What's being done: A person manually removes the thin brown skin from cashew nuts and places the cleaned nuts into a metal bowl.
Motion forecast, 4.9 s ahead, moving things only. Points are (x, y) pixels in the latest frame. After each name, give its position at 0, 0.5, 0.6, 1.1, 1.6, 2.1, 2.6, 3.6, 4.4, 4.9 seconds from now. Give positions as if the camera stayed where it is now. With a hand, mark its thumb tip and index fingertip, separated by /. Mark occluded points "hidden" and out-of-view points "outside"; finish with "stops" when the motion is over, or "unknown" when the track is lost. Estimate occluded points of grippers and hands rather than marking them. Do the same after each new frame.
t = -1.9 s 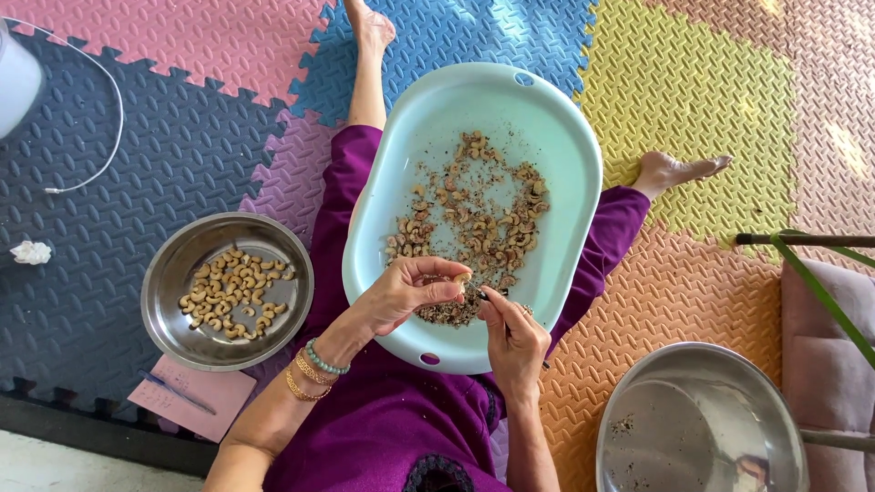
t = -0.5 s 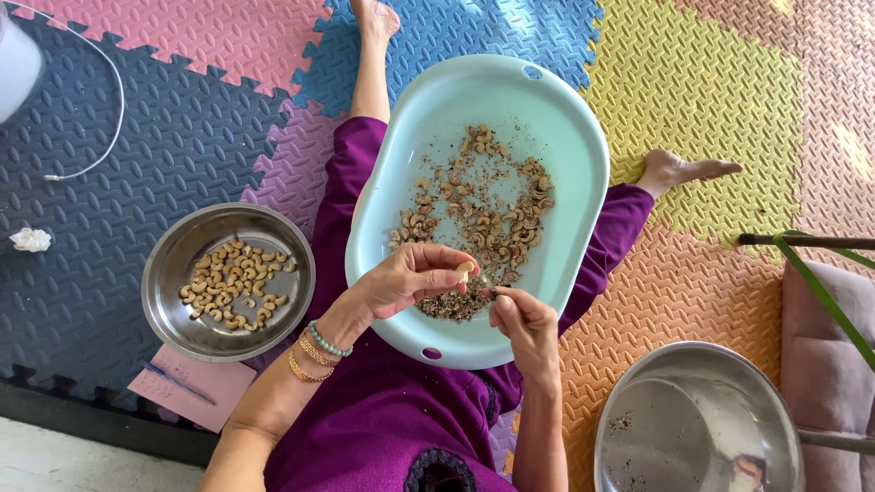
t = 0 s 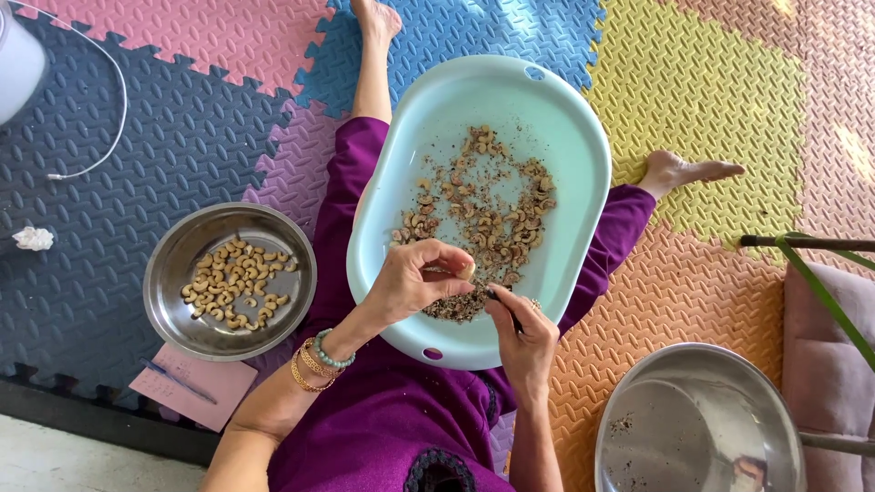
small black-handled knife: (502, 303) (495, 305) (496, 305) (500, 305) (531, 302) (533, 303) (529, 297) (504, 299) stops
cashew nut: (466, 271) (468, 281) (468, 281) (471, 273) (285, 256) hidden hidden hidden hidden hidden
cashew nut: hidden hidden hidden hidden hidden hidden (490, 241) (480, 271) stops
left hand: (471, 292)/(470, 263) (467, 296)/(467, 276) (467, 295)/(467, 273) (465, 289)/(465, 271) (293, 267)/(285, 248) (463, 240)/(475, 234) (487, 249)/(492, 236) (478, 296)/(479, 266) (473, 279)/(482, 256) (477, 276)/(482, 263)
right hand: (491, 301)/(491, 287) (485, 304)/(484, 291) (486, 304)/(485, 291) (492, 304)/(490, 289) (528, 309)/(528, 298) (529, 309)/(530, 300) (527, 302)/(526, 293) (498, 303)/(498, 290) (504, 301)/(502, 288) (502, 300)/(505, 285)

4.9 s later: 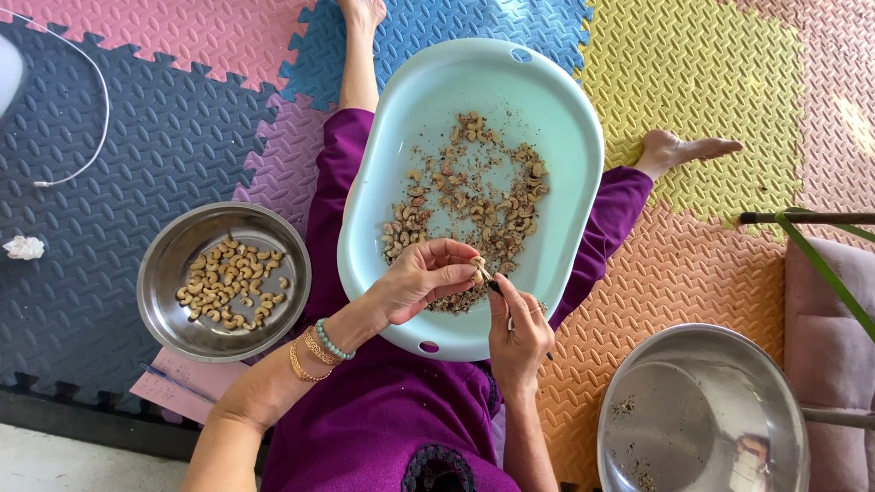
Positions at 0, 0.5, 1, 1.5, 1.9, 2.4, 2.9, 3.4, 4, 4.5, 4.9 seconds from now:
small black-handled knife: (503, 295) (503, 298) (500, 280) (499, 294) (500, 292) (494, 297) (492, 308) stops
cashew nut: (477, 265) (478, 271) (484, 299) (473, 272) (474, 279) (470, 282) stops
left hand: (470, 269)/(474, 255) (472, 271)/(471, 258) (476, 306)/(477, 290) (466, 284)/(470, 262) (461, 281)/(467, 267) (453, 291)/(467, 270) stops
right hand: (496, 293)/(498, 277) (498, 293)/(500, 278) (491, 273)/(489, 261) (476, 289)/(483, 274) (476, 288)/(480, 278) (488, 299)/(482, 285) (484, 308)/(479, 293) (481, 305)/(478, 292) (489, 304)/(487, 294) (485, 305)/(479, 296) (489, 305)/(487, 293)

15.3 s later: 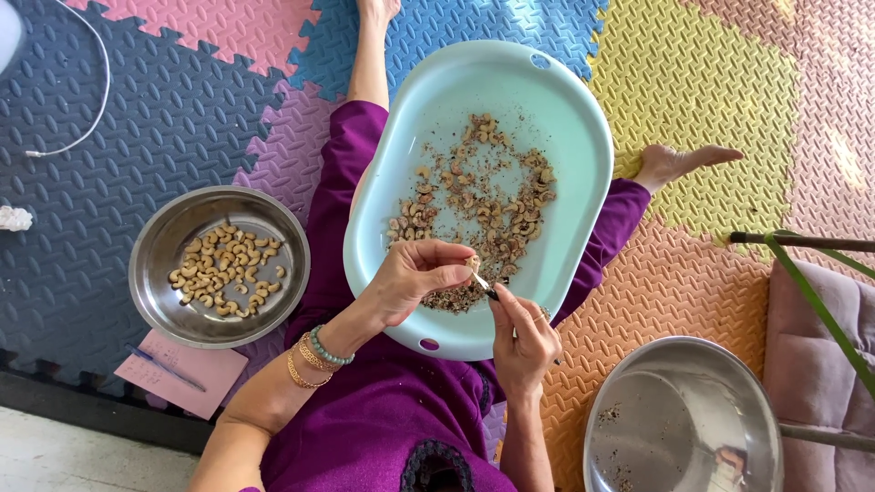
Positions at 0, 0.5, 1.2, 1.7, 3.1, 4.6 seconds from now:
cashew nut: (473, 265) (483, 284) (474, 270) (475, 268) (477, 269) (481, 286)
left hand: (463, 272)/(468, 253) (473, 291)/(479, 272) (467, 285)/(466, 263) (467, 276)/(471, 255) (471, 285)/(474, 258) (475, 298)/(481, 278)

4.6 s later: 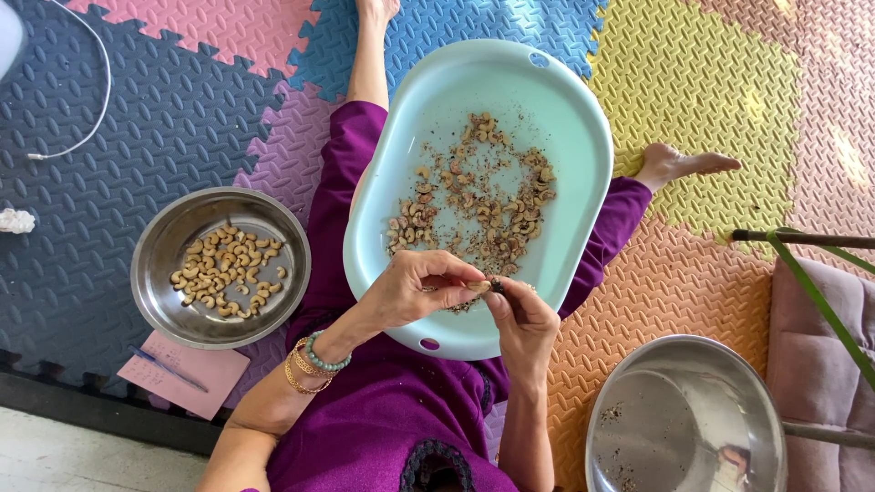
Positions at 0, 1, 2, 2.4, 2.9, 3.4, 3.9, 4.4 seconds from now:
cashew nut: (479, 286) (469, 267) (465, 265) (467, 288) (465, 279) (463, 282) (470, 287) (477, 292)
left hand: (473, 297)/(479, 277) (467, 278)/(464, 258) (461, 277)/(457, 260) (463, 299)/(464, 282) (463, 293)/(461, 270) (457, 294)/(451, 276) (468, 298)/(467, 278) (470, 295)/(475, 282)

